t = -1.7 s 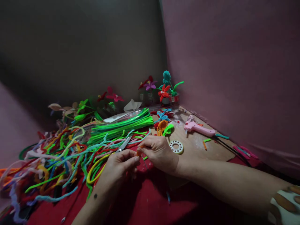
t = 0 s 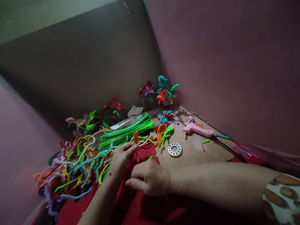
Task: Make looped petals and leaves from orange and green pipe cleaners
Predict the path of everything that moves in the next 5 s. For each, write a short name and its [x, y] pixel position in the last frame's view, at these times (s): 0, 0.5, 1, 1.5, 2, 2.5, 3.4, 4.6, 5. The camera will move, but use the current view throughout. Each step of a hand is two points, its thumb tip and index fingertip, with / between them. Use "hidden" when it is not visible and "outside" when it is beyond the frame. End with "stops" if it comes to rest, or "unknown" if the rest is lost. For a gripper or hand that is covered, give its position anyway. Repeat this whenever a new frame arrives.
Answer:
orange pipe cleaner petal: [136, 139] [158, 129] [156, 128] [155, 128] [153, 127] hidden hidden hidden hidden
bunch of orange pipe cleaner petals: [161, 132] [161, 132] [161, 132] [161, 132] [160, 131] [161, 131] [156, 128] [160, 130] [160, 130]
left hand: [141, 146]/[138, 149] [159, 133]/[158, 136] [157, 132]/[157, 137] [156, 132]/[156, 138] [160, 132]/[158, 136] [160, 138]/[160, 139] [159, 134]/[156, 137] [160, 141]/[162, 145] [160, 138]/[161, 143]
right hand: [127, 184]/[135, 185] [128, 211]/[135, 205] [128, 207]/[134, 200] stops

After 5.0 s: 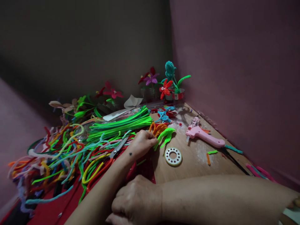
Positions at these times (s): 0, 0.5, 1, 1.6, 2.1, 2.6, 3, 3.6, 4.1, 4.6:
left hand: [158, 141]/[157, 146] [159, 141]/[157, 146] [151, 131]/[150, 135] [132, 144]/[133, 143] [132, 144]/[133, 146] [128, 153]/[135, 149] [89, 147]/[92, 149] [99, 140]/[103, 139] [110, 143]/[111, 144] [111, 141]/[113, 143]
right hand: outside/[119, 216] outside/[118, 216] outside/[119, 216] outside/[122, 219] outside/[125, 223] [113, 222]/outside outside [114, 224]/[125, 224] outside/[126, 222] [116, 224]/[127, 220]

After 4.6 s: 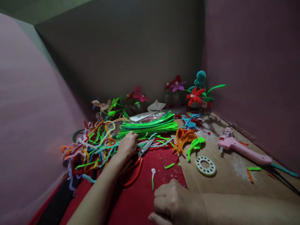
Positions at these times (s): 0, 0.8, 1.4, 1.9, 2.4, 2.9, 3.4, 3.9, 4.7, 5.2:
green pipe cleaner: [133, 136] [124, 132] [133, 117] [166, 151] [151, 150] [152, 158] [174, 193] [160, 156] [156, 169] [156, 164]
left hand: [139, 140]/[139, 142] [131, 127]/[133, 129] [133, 102]/[133, 101] [136, 179]/[136, 181] [106, 157]/[98, 155] [112, 143]/[111, 143] [163, 141]/[166, 139] [146, 131]/[147, 136] [135, 127]/[138, 133] [142, 128]/[147, 132]
right hand: [153, 219]/[162, 218] [153, 219]/[162, 219] [151, 199]/[161, 207] [182, 130]/[177, 130] [190, 117]/[186, 120] [184, 126]/[179, 127] [172, 141]/[163, 136] [164, 155]/[157, 153] [162, 157]/[154, 158] [159, 167]/[153, 179]

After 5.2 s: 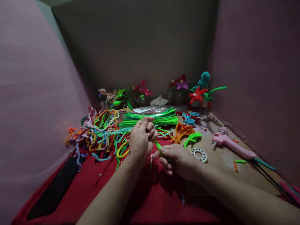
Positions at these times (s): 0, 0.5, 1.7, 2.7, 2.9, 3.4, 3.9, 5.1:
green pipe cleaner: [157, 146] [162, 129] [159, 133] [160, 132] [160, 132] [161, 131] [160, 134] [164, 138]
left hand: [148, 115]/[152, 119] [170, 136]/[173, 137] [165, 134]/[159, 141] [165, 134]/[161, 142] [165, 134]/[160, 141] [165, 133]/[160, 142] [165, 135]/[159, 142] [167, 134]/[162, 141]
right hand: [160, 149]/[154, 158] [166, 139]/[166, 148] [164, 145]/[163, 146] [165, 143]/[162, 142] [164, 145]/[162, 143] [164, 147]/[164, 145] [166, 139]/[164, 145] [164, 143]/[166, 144]

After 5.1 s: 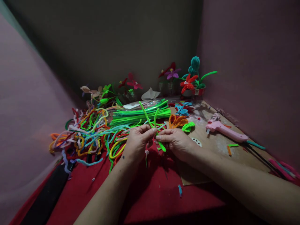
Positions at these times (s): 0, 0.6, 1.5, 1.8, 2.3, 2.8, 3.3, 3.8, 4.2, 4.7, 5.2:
green pipe cleaner: [155, 133] [159, 132] [159, 137] [159, 140] [158, 139] [152, 143] [153, 142] [153, 135] [157, 134] [154, 139] [154, 142]
left hand: [158, 129]/[154, 136] [159, 131]/[156, 134] [156, 138]/[157, 140] [157, 141]/[157, 145] [156, 142]/[155, 145] [154, 140]/[145, 147] [152, 146]/[155, 147] [154, 134]/[151, 141] [153, 137]/[157, 141] [149, 139]/[148, 145] [148, 138]/[147, 142]
right hand: [156, 138]/[158, 139] [157, 137]/[159, 137] [155, 141]/[164, 145] [160, 144]/[162, 144] [159, 146]/[162, 147] [159, 145]/[157, 146] [154, 145]/[155, 149] [156, 139]/[156, 144] [158, 139]/[161, 146] [160, 135]/[158, 135] [155, 142]/[153, 150]

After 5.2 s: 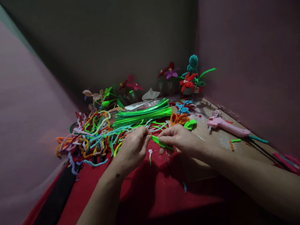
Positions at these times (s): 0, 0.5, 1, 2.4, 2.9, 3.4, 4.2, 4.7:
green pipe cleaner: [157, 140] [159, 142] [157, 142] [159, 142] [158, 145] [159, 142] [162, 131] [160, 131]
left hand: [151, 136]/[150, 141] [154, 136]/[154, 140] [158, 136]/[154, 141] [154, 133]/[154, 137] [157, 135]/[152, 144] [159, 134]/[158, 139] [163, 144]/[165, 140] [158, 141]/[160, 142]
right hand: [158, 140]/[157, 148] [156, 144]/[160, 148] [157, 143]/[160, 149] [157, 145]/[159, 151] [156, 142]/[158, 149] [156, 144]/[158, 146] [161, 134]/[166, 136] [162, 138]/[167, 141]

